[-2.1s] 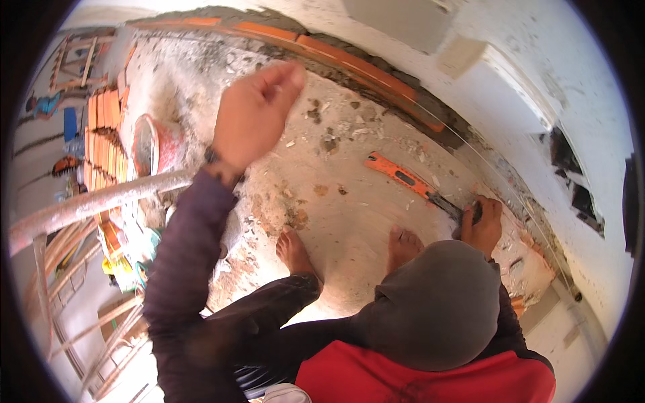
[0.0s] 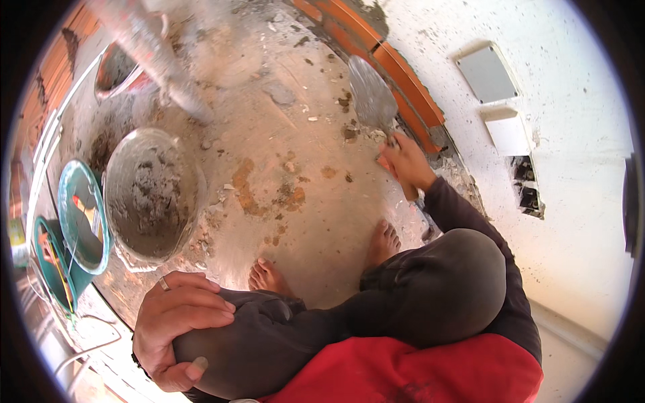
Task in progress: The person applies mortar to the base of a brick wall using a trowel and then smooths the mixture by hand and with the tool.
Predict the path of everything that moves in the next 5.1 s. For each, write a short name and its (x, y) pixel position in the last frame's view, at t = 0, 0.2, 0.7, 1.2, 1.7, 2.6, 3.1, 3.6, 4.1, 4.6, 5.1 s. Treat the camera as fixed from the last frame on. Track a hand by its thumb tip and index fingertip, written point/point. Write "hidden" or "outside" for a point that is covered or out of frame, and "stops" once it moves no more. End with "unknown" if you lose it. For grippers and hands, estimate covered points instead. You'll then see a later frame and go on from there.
steel trowel with wooden handle: (377, 106) (368, 93) (379, 97) (406, 130) (419, 159) (207, 197) (367, 191) (371, 163) (368, 163) (365, 161) (375, 170)
left hand: (211, 370)/(223, 315) (218, 357)/(231, 298) (240, 328)/(246, 267) (245, 328)/(251, 263) (246, 349)/(248, 280) (213, 386)/(213, 339) (205, 321)/(202, 316) (200, 322)/(201, 294) (201, 321)/(199, 310) (196, 324)/(197, 313) (203, 315)/(208, 302)
right hand: (382, 149)/(387, 155) (376, 116)/(381, 125) (389, 125)/(388, 130) (417, 160)/(418, 161) (432, 193)/(437, 190) (275, 207)/(275, 194) (388, 161)/(380, 161) (388, 128)/(377, 128) (386, 130)/(376, 129) (387, 133)/(376, 132) (394, 145)/(384, 143)

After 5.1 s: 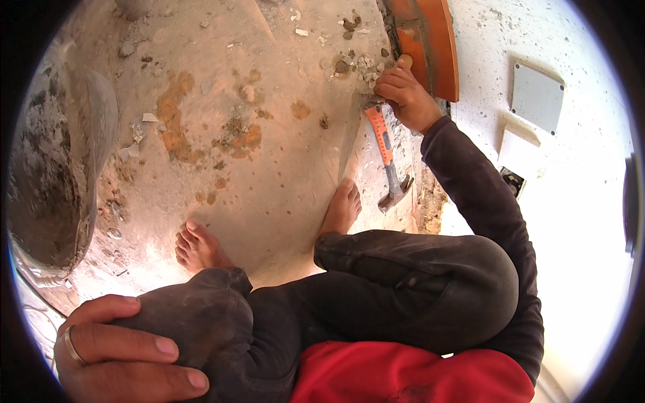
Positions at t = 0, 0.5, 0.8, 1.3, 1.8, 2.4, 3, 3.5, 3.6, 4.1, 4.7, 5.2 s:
steel trowel with wooden handle: (355, 119) (358, 142) (357, 138) (356, 140) (342, 132) (341, 110) (336, 68) (397, 66) (402, 61) (403, 68) (399, 89) (418, 125)
left hand: outside outside outside outside/(266, 400) outside/(244, 401) outside/(253, 396) outside/(248, 383) outside/(249, 377) outside/(248, 379) outside/(262, 381) outside/(263, 402) outside
right hand: (387, 98)/(378, 92) (391, 119)/(380, 114) (390, 123)/(379, 117) (389, 122)/(381, 117) (376, 113)/(369, 107) (380, 93)/(372, 87) (380, 109)/(382, 102) (406, 92)/(402, 104) (410, 89)/(406, 100) (407, 105)/(403, 109) (405, 123)/(407, 123) (416, 153)/(413, 163)

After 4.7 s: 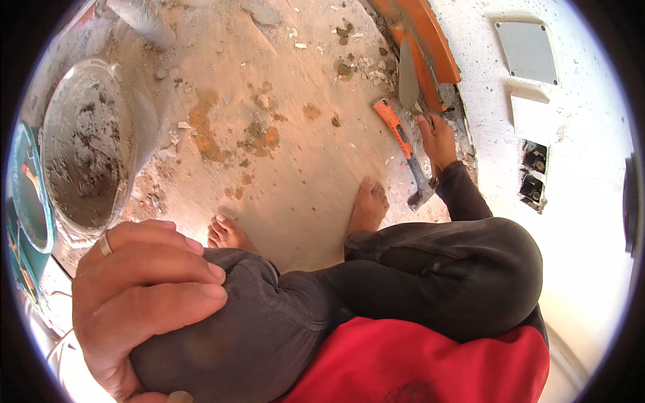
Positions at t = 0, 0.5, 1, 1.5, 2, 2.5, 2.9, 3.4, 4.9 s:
steel trowel with wooden handle: (409, 86) (437, 120) (405, 115) (114, 147) (231, 76) (385, 115) (362, 118) (328, 151) (310, 160)
left hand: outside/(197, 303) (202, 383)/(174, 340) outside/(171, 351) outside/(166, 387) (123, 377)/(145, 368) (158, 279)/(211, 243) (170, 233)/(209, 208) (141, 236)/(161, 212) (413, 10)/(399, 19)
right hand: (421, 118)/(424, 118) (439, 148)/(439, 159) (445, 153)/(452, 146) (144, 157)/(172, 159) (332, 132)/(333, 118) (457, 161)/(459, 160) (426, 161)/(429, 157) (349, 199)/(355, 197) (342, 205)/(335, 194)

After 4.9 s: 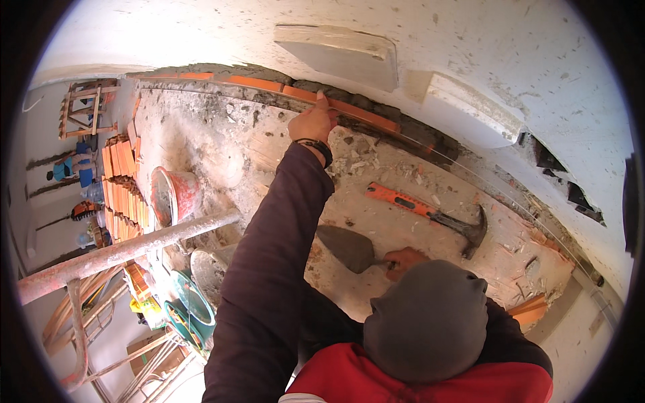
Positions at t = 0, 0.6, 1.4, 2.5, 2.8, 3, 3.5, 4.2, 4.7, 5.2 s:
steel trowel with wooden handle: (353, 251) (328, 219) (312, 215) (307, 214) (305, 214) (304, 211) (303, 221) (325, 218) (334, 233) (378, 237)
left hand: (322, 91)/(328, 103) (323, 92)/(328, 101) (313, 94)/(319, 101) (283, 88)/(304, 99) (265, 92)/(294, 96) (264, 93)/(294, 96) (269, 96)/(294, 99) (290, 96)/(318, 103) (290, 99)/(321, 101) (274, 104)/(305, 101)
right hand: (390, 275)/(387, 266) (365, 234)/(362, 228) (327, 182)/(328, 182) (316, 179)/(318, 180) (311, 175)/(313, 177) (308, 176)/(311, 179) (314, 184)/(315, 184) (345, 188)/(343, 191) (362, 206)/(361, 208) (426, 238)/(425, 228)

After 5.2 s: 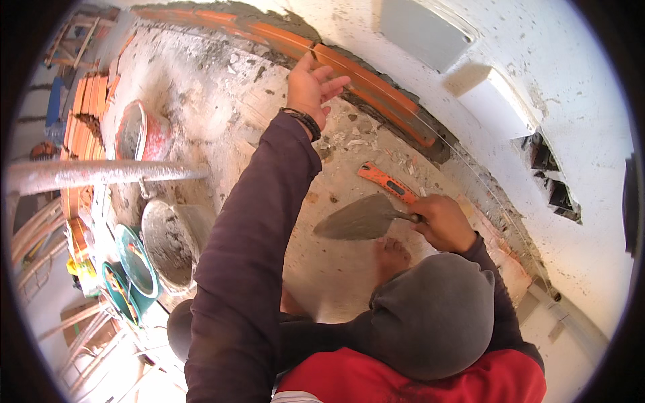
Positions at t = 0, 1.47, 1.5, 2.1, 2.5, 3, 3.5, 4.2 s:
steel trowel with wooden handle: (367, 218) (143, 251) (145, 253) (173, 256) (170, 247) (184, 251) (204, 206) (409, 101)
left hand: (308, 55)/(330, 67) (387, 106)/(404, 107) (392, 105)/(408, 107) (395, 98)/(417, 101) (390, 101)/(410, 97) (392, 114)/(408, 117) (350, 131)/(373, 121) (335, 96)/(369, 83)
right hand: (415, 226)/(416, 217) (147, 248)/(146, 243) (148, 249)/(147, 245) (164, 251)/(161, 238) (163, 245)/(158, 229) (184, 255)/(191, 233) (232, 231)/(245, 218) (448, 122)/(457, 142)

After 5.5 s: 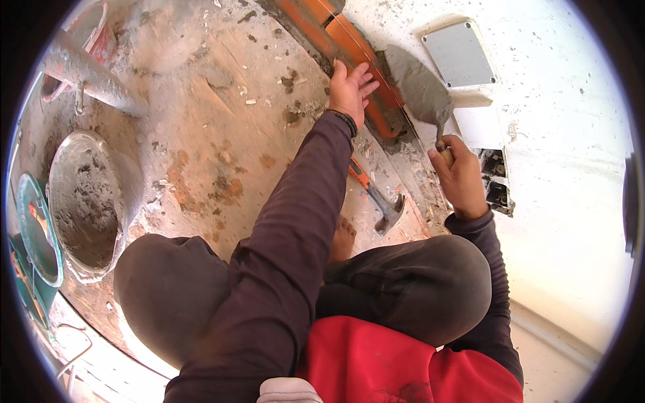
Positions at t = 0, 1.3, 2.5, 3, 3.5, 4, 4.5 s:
steel trowel with wooden handle: (426, 96) (427, 115) (410, 95) (393, 64) (394, 50) (397, 52) (393, 66)
right hand: (437, 159)/(440, 145) (425, 170)/(431, 154) (406, 150)/(418, 132) (393, 120)/(405, 101) (396, 97)/(401, 89) (401, 107)/(405, 93) (398, 116)/(403, 105)

